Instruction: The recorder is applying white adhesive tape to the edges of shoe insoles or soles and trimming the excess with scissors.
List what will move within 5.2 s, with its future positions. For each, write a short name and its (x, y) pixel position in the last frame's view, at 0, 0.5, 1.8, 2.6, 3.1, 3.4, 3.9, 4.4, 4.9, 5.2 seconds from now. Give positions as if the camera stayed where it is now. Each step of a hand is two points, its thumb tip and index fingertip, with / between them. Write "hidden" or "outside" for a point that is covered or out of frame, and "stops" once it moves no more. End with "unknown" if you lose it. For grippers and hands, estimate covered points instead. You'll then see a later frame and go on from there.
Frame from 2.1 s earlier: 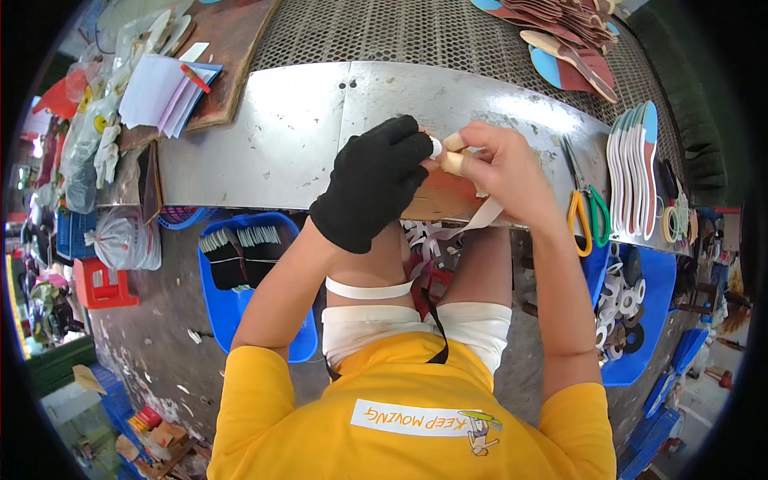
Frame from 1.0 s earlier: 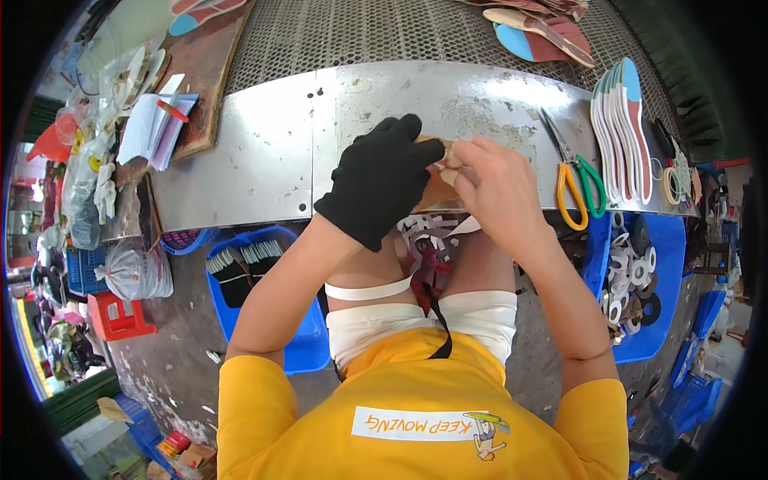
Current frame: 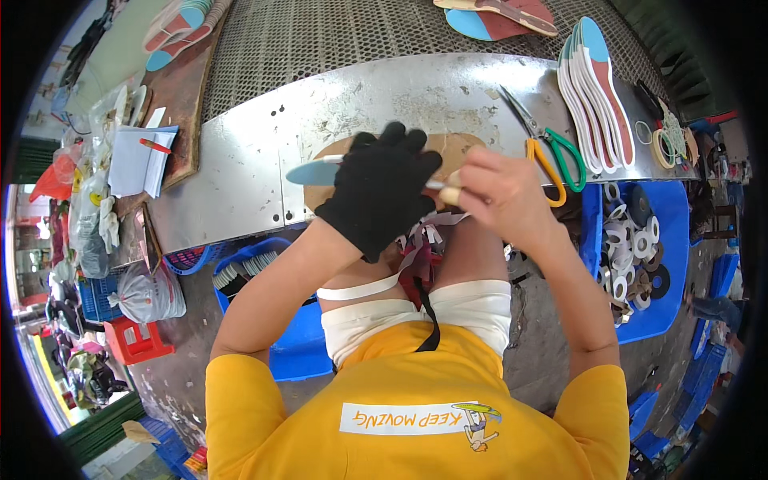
red and blue insole with white taped edge: (336, 170) (357, 251) (343, 207) (323, 252) (342, 216) (341, 216) (358, 214) (372, 201) (395, 187) (419, 214)
scissors with yellow and green handles: (542, 146) (542, 146) (542, 146) (537, 136) (492, 210) (432, 252) (442, 251) (484, 110) (532, 118) (532, 118)
white adhesive tape strip: (446, 218) (469, 215) (398, 209) (376, 268) (369, 174) (369, 174) (395, 183) hidden hidden hidden
left hand: (431, 190)/(425, 174) (352, 269)/(359, 240) (374, 204)/(392, 172) (318, 240)/(345, 237) (322, 176)/(341, 166) (324, 178)/(342, 168) (347, 180)/(370, 174) (377, 180)/(400, 174) (394, 168)/(407, 170) (428, 211)/(430, 205)
right hand: (457, 191)/(466, 182) (509, 216)/(507, 215) (404, 196)/(402, 199) (545, 165)/(554, 150) (488, 247)/(496, 211) (419, 303)/(448, 252) (434, 283)/(460, 254) (481, 155)/(488, 152) (425, 203)/(449, 208) (428, 137)/(448, 149)

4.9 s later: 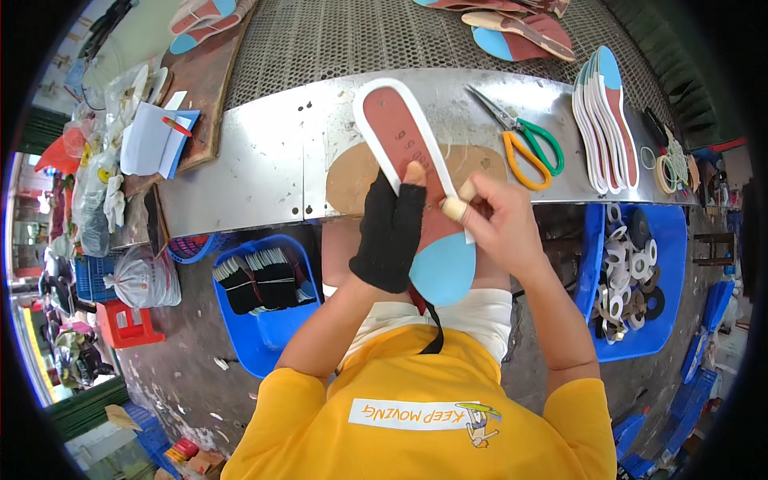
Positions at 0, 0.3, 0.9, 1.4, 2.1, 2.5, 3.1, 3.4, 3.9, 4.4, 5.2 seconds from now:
red and blue insole with white taped edge: (422, 190) (443, 217) (448, 242) (441, 186) (447, 184) (443, 190) (638, 94) (624, 108) (641, 136) (639, 143) (639, 143)
white adhesive tape strip: hidden hidden hidden (409, 164) hidden hidden (415, 241) (435, 215) (421, 180) (397, 182) (396, 177)
left hand: (425, 172)/(433, 175) (453, 215)/(452, 210) (441, 246)/(473, 252) (430, 194)/(426, 157) (442, 227)/(435, 206) (437, 233)/(432, 205) (400, 220)/(415, 181) (432, 222)/(441, 193) (420, 188)/(428, 182) (391, 156)/(386, 157) (395, 169)/(402, 155)
right hand: (450, 207)/(470, 214) (459, 147)/(474, 160) (469, 134)/(431, 144) (449, 196)/(449, 196) (440, 147)/(465, 80) (461, 127)/(471, 85) (619, 127)/(646, 112) (606, 138)/(628, 114) (631, 163)/(647, 146) (489, 3)/outside outside

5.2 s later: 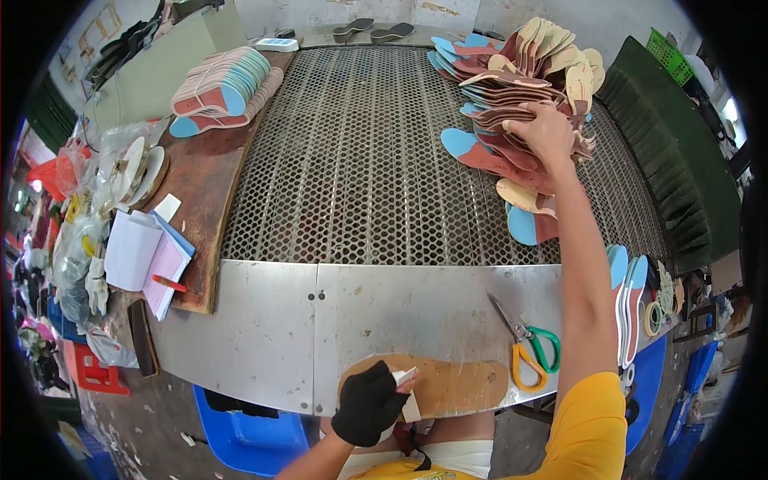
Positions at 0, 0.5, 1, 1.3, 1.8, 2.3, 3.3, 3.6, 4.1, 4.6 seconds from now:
white adhesive tape strip: (408, 396) (406, 398) (402, 393) (408, 420) (437, 396) (461, 435) (485, 448) (461, 466) (474, 461) (488, 452)
red and blue insole: hidden hidden (419, 260) (413, 248) (408, 293) (408, 394) (406, 438) (447, 393) (453, 395) (457, 400)
small stack of untaped red and blue insoles: (516, 122) (482, 141) (441, 301) stops
left hand: (408, 386)/(416, 374) (402, 389)/(412, 377) (403, 382)/(404, 370) (428, 375)/(425, 368) (438, 416)/(444, 409) (456, 451)/(458, 441) (357, 401)/(352, 387) (391, 422)/(380, 390) (391, 436)/(387, 427) (356, 416)/(358, 406)
right hand: (509, 125)/(523, 109) (504, 175)/(528, 136) (445, 342)/(463, 307) (421, 280)/(435, 245) (482, 357)/(480, 300) (457, 443)/(450, 432) (488, 419)/(490, 400) (466, 442)/(466, 431) (492, 438)/(492, 426) (499, 433)/(502, 420)

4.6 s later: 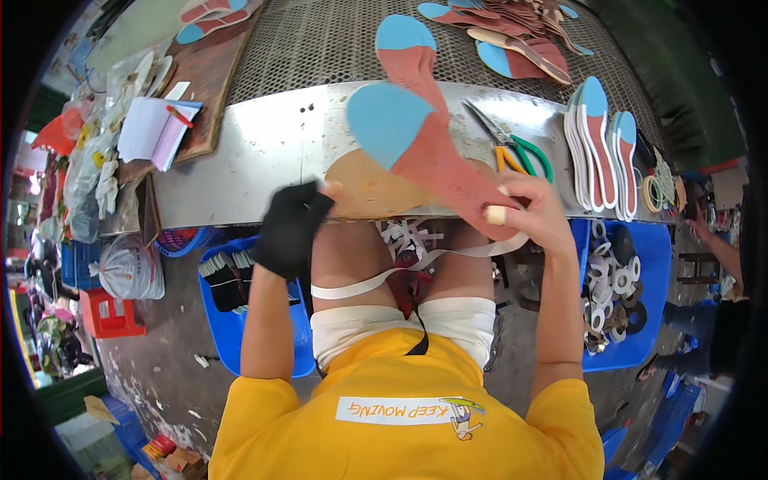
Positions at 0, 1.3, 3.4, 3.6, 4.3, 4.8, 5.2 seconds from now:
white adhesive tape strip: (480, 251) (382, 150) (424, 178) (449, 179) (455, 215) (463, 222) (429, 212)
red and blue insole: (432, 162) (362, 178) (415, 193) (425, 193) (437, 223) (381, 230) (383, 211)
left hand: (332, 189)/(337, 188) (352, 167)/(347, 149) (401, 173)/(415, 153) (413, 182)/(421, 164) (421, 231)/(416, 215) (400, 225)/(404, 207) (376, 172)/(389, 154)
right hand: (487, 217)/(490, 209) (386, 152)/(387, 148) (443, 180)/(442, 175) (472, 186)/(473, 180) (474, 199)/(481, 209) (478, 239)/(477, 234) (432, 225)/(439, 218)

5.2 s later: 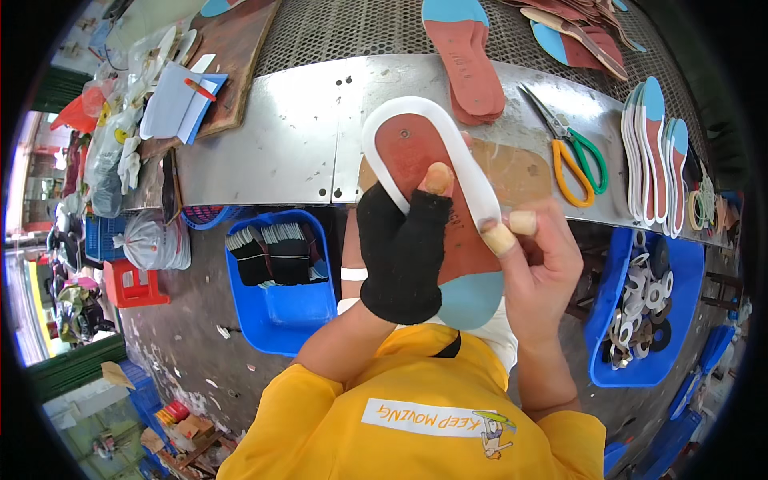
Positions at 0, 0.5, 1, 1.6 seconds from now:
white adhesive tape strip: (486, 214) (478, 190) (493, 237) (470, 256)
red and blue insole: (438, 214) (445, 198) (396, 191) (419, 251)
left hand: (432, 164)/(445, 141) (452, 161)/(453, 136) (438, 188)/(429, 162) (409, 203)/(440, 204)
right hand: (488, 229)/(497, 222) (479, 210)/(482, 203) (493, 211)/(488, 212) (580, 172)/(588, 154)

